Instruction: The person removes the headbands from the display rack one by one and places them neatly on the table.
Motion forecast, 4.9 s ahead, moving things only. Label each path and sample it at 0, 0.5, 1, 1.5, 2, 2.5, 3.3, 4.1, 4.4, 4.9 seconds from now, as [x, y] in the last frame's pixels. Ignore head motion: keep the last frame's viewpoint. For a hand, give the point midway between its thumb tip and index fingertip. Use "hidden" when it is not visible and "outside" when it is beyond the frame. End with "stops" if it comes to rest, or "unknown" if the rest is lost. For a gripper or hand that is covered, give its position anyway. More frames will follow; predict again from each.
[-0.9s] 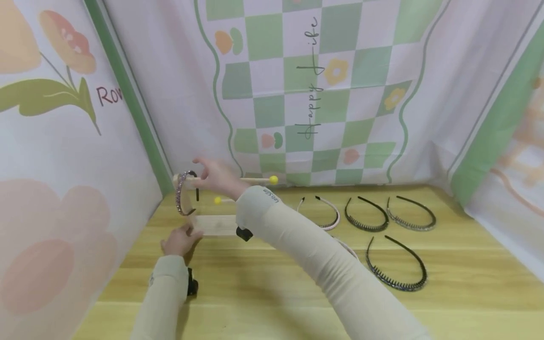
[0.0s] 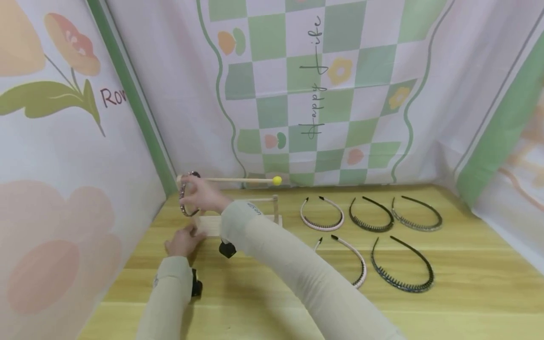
black toothed headband with sparkly beads: [188, 193] [187, 192] [191, 193] [201, 188] [213, 176] [233, 169] [275, 165] [323, 164] [344, 166] [382, 175]
right hand: [191, 191] [189, 193] [196, 188] [210, 182] [226, 169] [248, 161] [294, 157] [347, 157] [369, 158] [409, 170]

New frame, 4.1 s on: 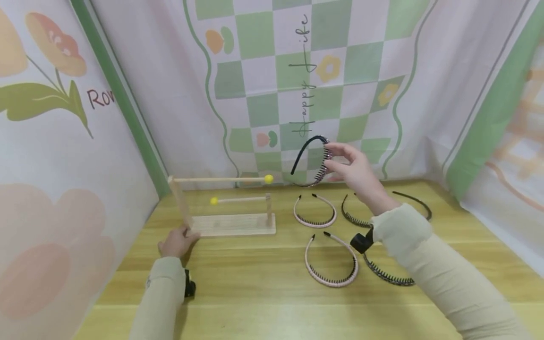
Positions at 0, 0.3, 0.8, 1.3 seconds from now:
black toothed headband with sparkly beads: [313, 161] [333, 163] [370, 170] [404, 182]
right hand: [336, 153] [358, 155] [397, 165] [433, 179]

